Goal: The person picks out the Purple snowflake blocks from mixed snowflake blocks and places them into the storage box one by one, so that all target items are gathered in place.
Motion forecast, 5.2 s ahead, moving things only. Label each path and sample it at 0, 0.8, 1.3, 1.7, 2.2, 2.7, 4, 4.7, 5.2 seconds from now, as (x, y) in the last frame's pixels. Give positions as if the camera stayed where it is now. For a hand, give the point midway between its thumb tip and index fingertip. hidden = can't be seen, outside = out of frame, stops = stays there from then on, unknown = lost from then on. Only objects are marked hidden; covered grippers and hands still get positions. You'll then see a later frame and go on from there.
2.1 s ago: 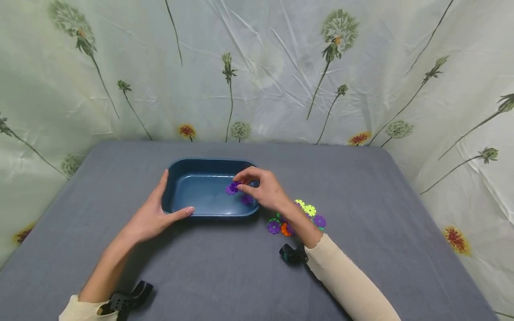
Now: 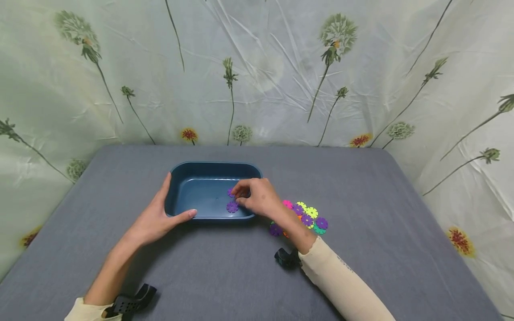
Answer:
right hand: (231, 199) (240, 195) (251, 194) (260, 196) (265, 201) (270, 206) (270, 227) (271, 226) (272, 221)

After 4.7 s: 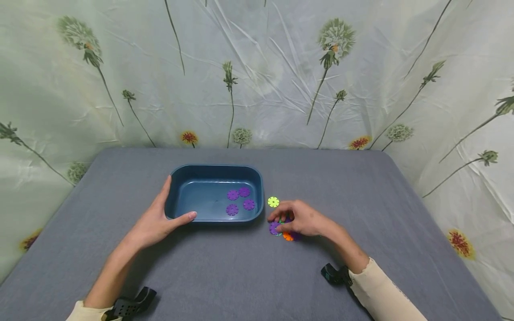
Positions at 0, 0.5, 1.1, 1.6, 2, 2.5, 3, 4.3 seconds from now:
purple snowflake block: (275, 228) (275, 222) (274, 205) (272, 198) (269, 191) (267, 185) (261, 184) (237, 181)
right hand: (271, 228) (271, 223) (271, 206) (270, 199) (268, 191) (265, 184) (260, 183) (236, 180)

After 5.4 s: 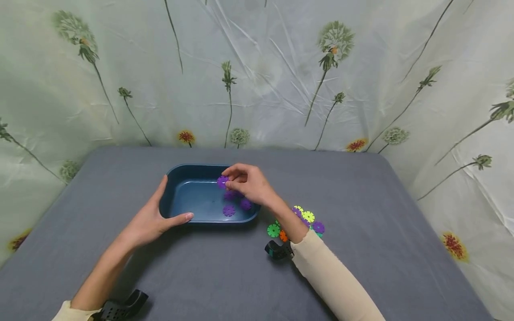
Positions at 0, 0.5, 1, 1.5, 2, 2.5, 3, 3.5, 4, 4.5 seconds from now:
purple snowflake block: (223, 182) (221, 183) (219, 186) (217, 187) (213, 192) stops
right hand: (220, 181) (217, 182) (215, 183) (213, 185) (214, 186) (215, 184) (219, 182) (226, 182) (235, 183) (245, 183)

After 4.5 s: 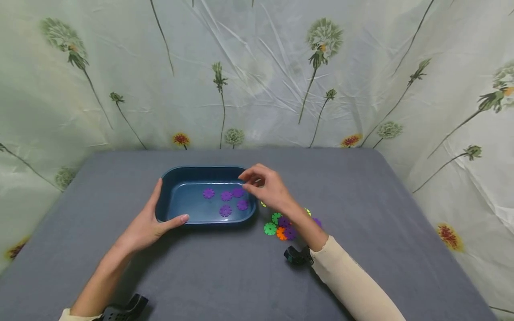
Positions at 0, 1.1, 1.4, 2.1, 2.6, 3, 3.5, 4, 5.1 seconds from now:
purple snowflake block: (291, 210) (291, 210) (291, 210) (291, 210) (291, 210) (291, 209) (291, 208) (291, 207) (280, 195)
right hand: (239, 183) (271, 192) (277, 194) (286, 208) (290, 216) (290, 212) (289, 210) (289, 210) (280, 196)

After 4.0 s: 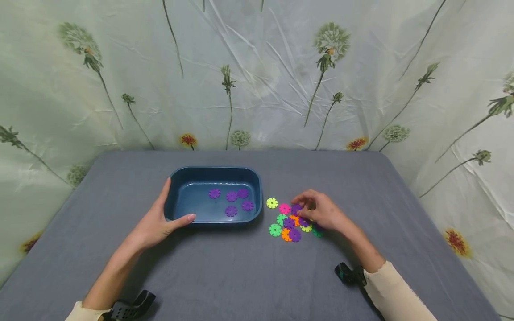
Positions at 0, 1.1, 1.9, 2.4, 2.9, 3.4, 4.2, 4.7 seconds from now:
purple snowflake block: (296, 209) (286, 196) (275, 191) (267, 191) (257, 189) (247, 189) (235, 192) (226, 193)
right hand: (294, 211) (285, 197) (272, 191) (264, 190) (254, 189) (244, 189) (231, 190) (223, 192)

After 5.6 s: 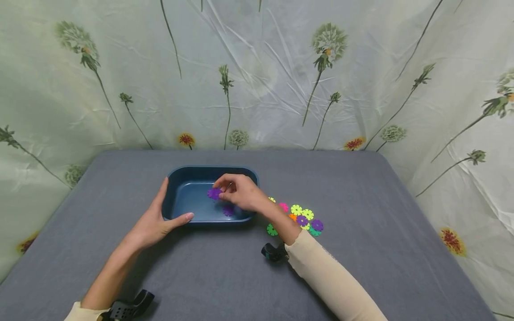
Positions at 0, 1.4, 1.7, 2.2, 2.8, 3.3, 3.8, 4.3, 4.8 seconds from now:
purple snowflake block: (216, 193) (215, 201) stops
right hand: (213, 195) (213, 200) (214, 198) (211, 193) (222, 190) (229, 190) (237, 191) (247, 193) (258, 197)

